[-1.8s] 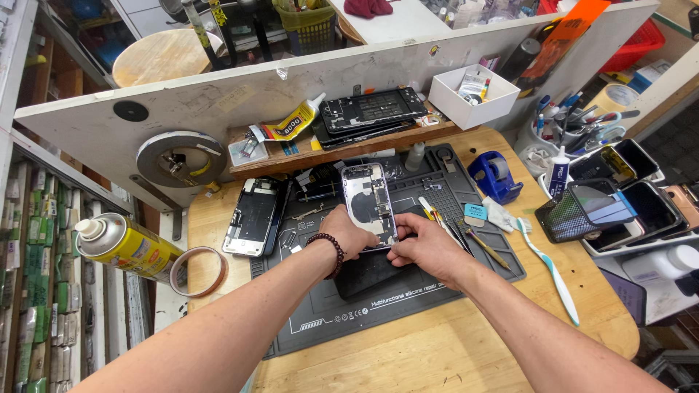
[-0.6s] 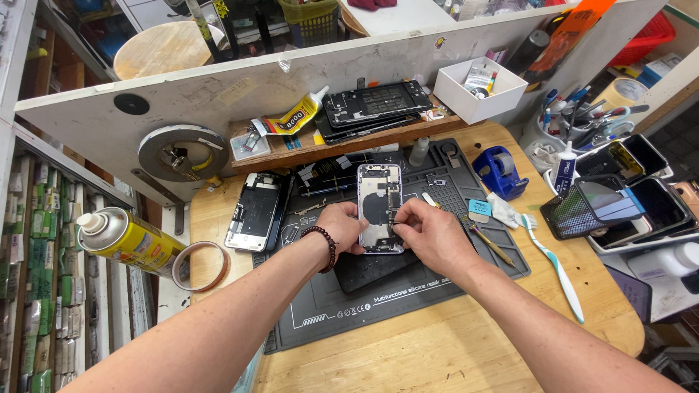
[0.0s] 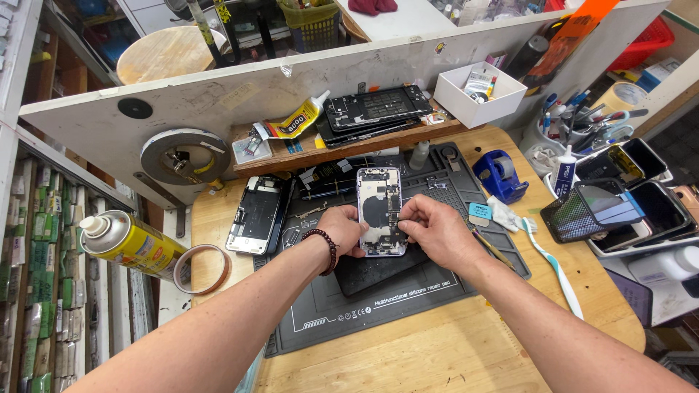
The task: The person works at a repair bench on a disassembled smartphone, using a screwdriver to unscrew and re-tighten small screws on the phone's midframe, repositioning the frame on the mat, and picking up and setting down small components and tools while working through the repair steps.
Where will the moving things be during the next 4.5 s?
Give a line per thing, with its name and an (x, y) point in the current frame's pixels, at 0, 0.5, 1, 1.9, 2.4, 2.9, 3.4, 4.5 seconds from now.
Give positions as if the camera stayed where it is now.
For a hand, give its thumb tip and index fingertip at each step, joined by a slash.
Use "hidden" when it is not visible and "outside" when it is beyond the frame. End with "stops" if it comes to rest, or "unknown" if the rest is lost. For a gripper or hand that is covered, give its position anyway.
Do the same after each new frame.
opened smartphone midframe: (380, 211) (380, 211) (381, 211) (384, 209) (387, 212) (393, 222) (385, 213) (364, 214)
gold precision screwdriver: (495, 250) (495, 250) (495, 250) (495, 250) (495, 250) (495, 250) (495, 250) (443, 181)
left hand: (367, 224)/(369, 224) (367, 223)/(369, 223) (368, 224)/(370, 223) (386, 253)/(364, 221) (382, 254)/(367, 230) (380, 256)/(368, 236) (378, 251)/(369, 229) (370, 250)/(359, 246)
right hand: (399, 226)/(402, 223) (396, 232)/(401, 231) (393, 242)/(396, 228) (394, 246)/(396, 230) (397, 263)/(405, 248) (397, 263)/(402, 248) (392, 254)/(395, 235) (442, 178)/(441, 177)

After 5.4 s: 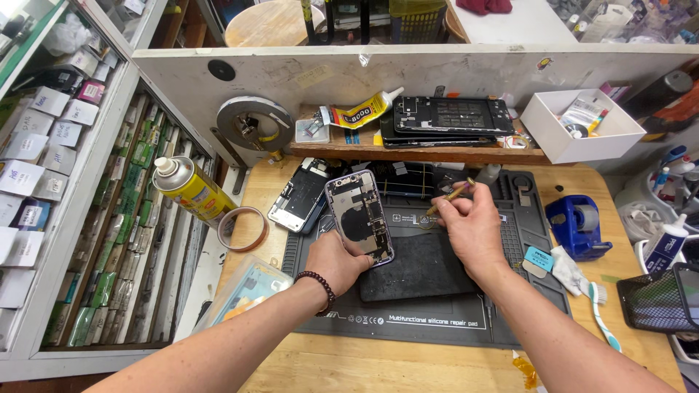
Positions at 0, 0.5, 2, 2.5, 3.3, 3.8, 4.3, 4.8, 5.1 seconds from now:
opened smartphone midframe: (360, 219) (360, 220) (391, 215) stops
gold precision screwdriver: (451, 196) (442, 196) (458, 236) (423, 241) (421, 239) (442, 240) (436, 248) (426, 241) (422, 239)
left hand: (372, 260)/(361, 258) (371, 261)/(361, 257) (390, 257)/(378, 244) stops
right hand: (438, 201)/(452, 190) (435, 203)/(453, 176) (459, 233)/(485, 202) (424, 243)/(448, 206) (425, 238)/(450, 203) (457, 234)/(456, 228) (442, 242)/(450, 234) (429, 238)/(447, 222) (424, 236)/(441, 222)

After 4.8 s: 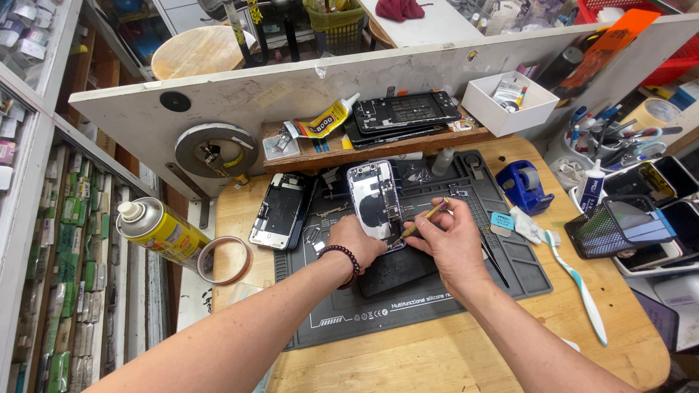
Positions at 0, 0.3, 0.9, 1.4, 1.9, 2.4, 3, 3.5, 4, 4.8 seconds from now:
opened smartphone midframe: (376, 205) (375, 205) (375, 205) (376, 206) (375, 205) (377, 203) (396, 223) (411, 234) (407, 242) (405, 243)
gold precision screwdriver: (422, 221) (418, 219) (421, 219) (420, 219) (421, 225) (430, 219) (422, 254) (420, 262) (449, 201) (430, 195)
left hand: (386, 246)/(375, 243) (385, 245)/(374, 242) (385, 245)/(374, 244) (385, 245)/(375, 240) (386, 245)/(374, 242) (387, 245)/(375, 241) (394, 266)/(375, 257) (385, 265)/(376, 231) (389, 256)/(379, 220) (393, 229)/(386, 229)
right hand: (419, 219)/(430, 203) (415, 219)/(425, 204) (420, 216)/(432, 205) (419, 215)/(431, 211) (419, 221)/(426, 219) (430, 214)/(437, 210) (421, 245)/(425, 245) (422, 247)/(420, 247) (450, 198)/(459, 192) (427, 190)/(449, 168)

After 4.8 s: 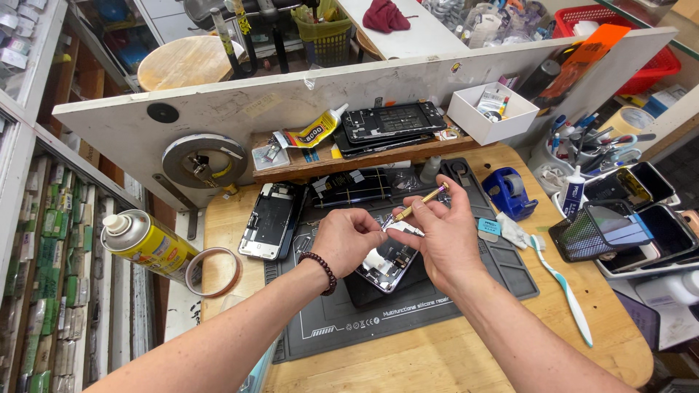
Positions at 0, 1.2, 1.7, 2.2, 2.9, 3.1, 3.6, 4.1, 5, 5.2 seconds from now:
gold precision screwdriver: (418, 204) (419, 207) (419, 207) (413, 208) (446, 224) (440, 222) (422, 218) (411, 215) (422, 216) (423, 216)
left hand: (383, 237)/(376, 237) (383, 239)/(376, 239) (383, 241)/(376, 241) (384, 247)/(375, 248) (366, 244)/(367, 241) (398, 257)/(390, 244) (395, 254)/(381, 254) (390, 257)/(376, 257) (376, 253)/(375, 246) (384, 257)/(381, 250)
right hand: (415, 199)/(436, 177) (417, 202)/(438, 183) (416, 203)/(436, 179) (409, 207)/(432, 173) (444, 217)/(466, 205) (436, 214)/(460, 203) (417, 213)/(442, 194) (402, 217)/(412, 204) (414, 217)/(439, 185) (416, 216)/(442, 186)

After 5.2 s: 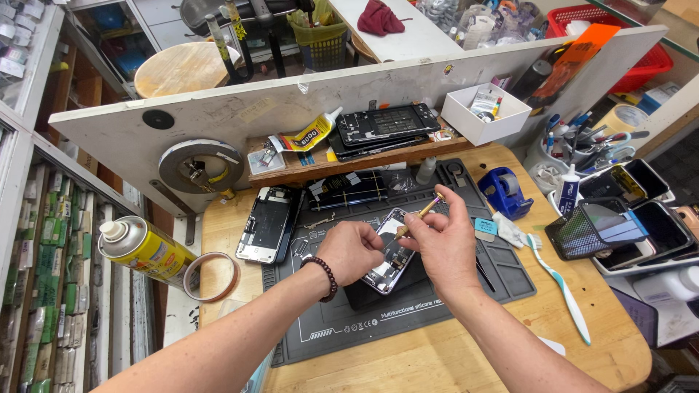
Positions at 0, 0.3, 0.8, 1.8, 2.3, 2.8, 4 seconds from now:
opened smartphone midframe: (391, 251) (391, 251) (391, 251) (388, 239) (387, 236) (381, 220) (371, 220)
gold precision screwdriver: (417, 217) (418, 219) (416, 218) (419, 236) (421, 238) (415, 219) (390, 226)
left hand: (379, 259)/(377, 252) (388, 257)/(377, 257) (388, 257)/(377, 257) (384, 257)/(365, 258) (387, 272)/(370, 264) (376, 259)/(361, 239) (375, 262)/(359, 236)
right hand: (409, 217)/(435, 187) (410, 218)/(436, 189) (408, 217)/(434, 187) (417, 230)/(432, 220) (417, 233)/(431, 223) (407, 224)/(431, 190) (381, 230)/(399, 195)

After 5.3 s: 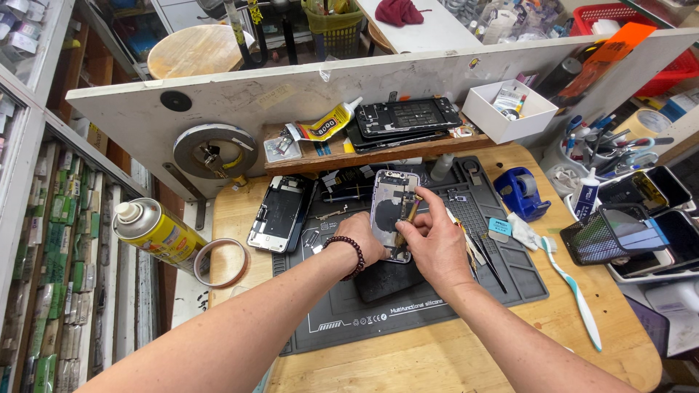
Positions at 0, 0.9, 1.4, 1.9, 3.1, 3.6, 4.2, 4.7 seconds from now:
right hand: (399, 226)/(417, 189) (398, 226)/(416, 188) (398, 226)/(416, 187) (399, 227)/(415, 188) (397, 209)/(400, 188) (398, 211)/(402, 190) (396, 225)/(406, 199) (399, 219)/(406, 197)

